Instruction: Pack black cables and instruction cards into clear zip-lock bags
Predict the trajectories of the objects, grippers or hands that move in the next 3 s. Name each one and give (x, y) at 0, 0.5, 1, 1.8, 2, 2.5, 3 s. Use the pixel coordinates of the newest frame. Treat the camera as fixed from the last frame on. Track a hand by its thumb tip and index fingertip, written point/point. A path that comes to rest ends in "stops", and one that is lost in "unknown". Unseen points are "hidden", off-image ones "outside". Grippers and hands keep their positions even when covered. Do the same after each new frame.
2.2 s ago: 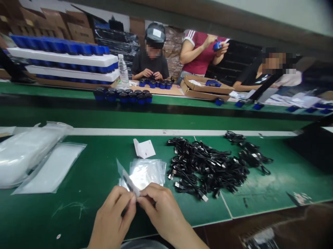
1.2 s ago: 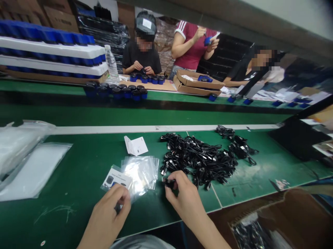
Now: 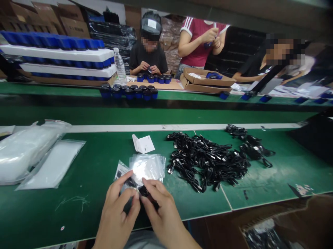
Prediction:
clear zip-lock bag with instruction card: (125, 176) (129, 179) (127, 183) (135, 200) (132, 199) (135, 203) (140, 205)
coiled black USB cable: (139, 188) (132, 183) (127, 187) (128, 200) (125, 199) (134, 207) (139, 211)
left hand: (134, 195)/(137, 198) (136, 200)/(139, 205) (133, 193)/(137, 201) (140, 201)/(135, 201) (139, 191)/(134, 197) (129, 188)/(130, 196) (138, 190)/(142, 192)
right hand: (146, 199)/(139, 181) (144, 190)/(137, 194) (143, 195)/(137, 195) (143, 192)/(146, 186) (143, 194)/(144, 190) (149, 190)/(149, 197) (146, 188)/(147, 192)

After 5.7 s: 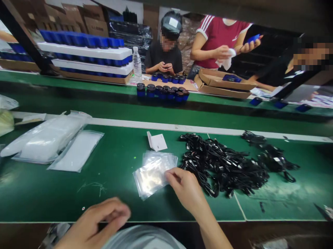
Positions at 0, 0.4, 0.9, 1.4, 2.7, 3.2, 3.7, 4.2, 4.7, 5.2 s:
clear zip-lock bag: (155, 177) (154, 181) (151, 178) (141, 177) (128, 180) (129, 174) (129, 175) (130, 168) (128, 165) (135, 167)
white instruction card: hidden hidden hidden hidden (154, 141) (154, 141) (152, 141) (144, 184) (138, 191) (148, 183)
left hand: (132, 212)/(136, 209) (155, 193)/(158, 192) (153, 189)/(155, 189) (150, 189)/(148, 201) (142, 188)/(137, 199) (139, 176)/(138, 183) (140, 178)/(140, 186) (131, 167)/(131, 173) (126, 164)/(127, 171) (137, 172)/(138, 178)
right hand: (169, 173)/(166, 179) (154, 186)/(154, 193) (154, 190)/(151, 194) (156, 195)/(146, 195) (148, 133)/(149, 138) (152, 137)/(157, 133) (150, 135)/(151, 137) (153, 182)/(150, 192) (137, 201)/(139, 196) (152, 188)/(146, 187)

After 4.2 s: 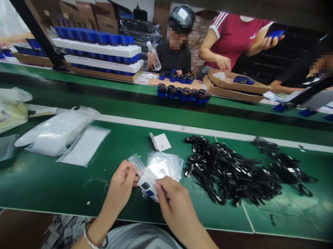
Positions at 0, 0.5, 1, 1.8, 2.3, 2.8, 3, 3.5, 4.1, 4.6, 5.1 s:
clear zip-lock bag: (136, 167) (134, 163) (140, 167) (143, 173) (143, 177) (144, 175) (143, 175) (143, 170) (148, 171) (153, 178) (152, 193)
white instruction card: (149, 185) (143, 191) (154, 184) (146, 174) (143, 177) (144, 175) (143, 175) (142, 170) (148, 171) (152, 179) (151, 195)
coiled black USB cable: hidden hidden hidden hidden (196, 171) (187, 178) (168, 185) (158, 180) (153, 178) (155, 179) (146, 193)
left hand: (136, 166)/(136, 173) (132, 162)/(132, 169) (143, 171)/(144, 177) (153, 190)/(155, 194) (155, 184)/(153, 192) (155, 182)/(153, 191) (154, 180)/(154, 186) (151, 183)/(153, 185) (152, 186)/(156, 189) (156, 196)/(162, 198) (158, 190)/(156, 183)
right hand: (159, 183)/(155, 193) (142, 201)/(144, 196) (157, 190)/(151, 188) (158, 187)/(158, 179) (192, 177)/(191, 173) (186, 177)/(188, 170) (169, 186)/(167, 182) (164, 184)/(158, 178) (157, 188)/(156, 184) (159, 184)/(163, 180) (164, 189)/(163, 185)

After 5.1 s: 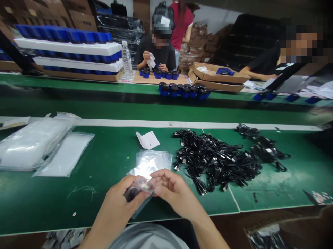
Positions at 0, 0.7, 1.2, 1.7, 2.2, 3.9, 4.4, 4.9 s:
clear zip-lock bag: (139, 193) (143, 200) (144, 197) (147, 198) (142, 195) hidden hidden hidden
white instruction card: (138, 195) (143, 204) (144, 201) (147, 201) (141, 201) hidden hidden hidden
coiled black USB cable: (133, 194) (143, 203) (144, 201) (146, 201) (140, 204) hidden hidden hidden
left hand: (146, 189)/(145, 182) (138, 186)/(138, 193) (133, 182)/(134, 187) (139, 184)/(141, 191) (133, 176)/(138, 185) unknown
right hand: (150, 187)/(150, 183) (152, 185)/(151, 190) (152, 183)/(153, 188) (153, 182)/(153, 189) (143, 187)/(141, 187) (157, 173)/(161, 167) (149, 177)/(157, 182) (149, 186)/(158, 188)

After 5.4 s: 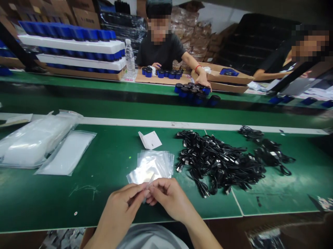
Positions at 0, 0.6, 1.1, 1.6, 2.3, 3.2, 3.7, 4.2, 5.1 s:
clear zip-lock bag: (144, 181) (143, 177) (133, 181) (129, 182) (129, 181) (129, 173) (127, 156) (137, 160) (137, 179)
white instruction card: hidden hidden hidden hidden (148, 139) (151, 146) (140, 194) (144, 195) (141, 182)
left hand: (145, 191)/(151, 188) (144, 188)/(144, 198) (147, 189)/(145, 198) (142, 191)/(139, 205) (139, 185)/(137, 196) (134, 174)/(137, 182) (126, 168)/(127, 176) (132, 175)/(131, 184) (146, 199)/(149, 205)
right hand: (147, 186)/(146, 198) (153, 191)/(149, 200) (152, 191)/(148, 198) (151, 189)/(148, 194) (140, 144)/(149, 134) (156, 146)/(157, 152) (137, 196)/(149, 174) (147, 197)/(141, 192) (152, 187)/(153, 176)

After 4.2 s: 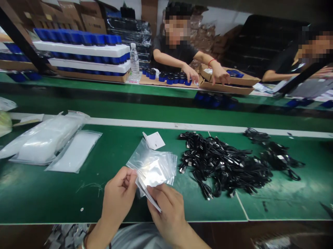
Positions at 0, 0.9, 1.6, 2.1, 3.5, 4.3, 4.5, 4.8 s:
clear zip-lock bag: (142, 160) (141, 178) (143, 170) (143, 172) (154, 197) (157, 199) (156, 194) (158, 194)
white instruction card: (148, 194) (145, 181) (143, 169) (142, 169) (151, 198) (157, 202) (156, 198) (158, 203)
coiled black USB cable: hidden hidden (190, 185) (158, 185) (148, 196) (156, 203) (155, 199) (157, 206)
left hand: (136, 173)/(135, 183) (149, 197)/(152, 203) (157, 179)/(157, 188) (152, 181)/(156, 179) (158, 201)/(158, 188) (149, 182)/(148, 191) (148, 178)/(145, 189) (155, 182)/(157, 190)
right hand: (151, 195)/(145, 190) (156, 186)/(156, 175) (192, 188)/(191, 192) (167, 187)/(157, 182) (161, 198)/(166, 199) (169, 183)/(170, 190) (166, 183)/(166, 190) (158, 183)/(159, 181)

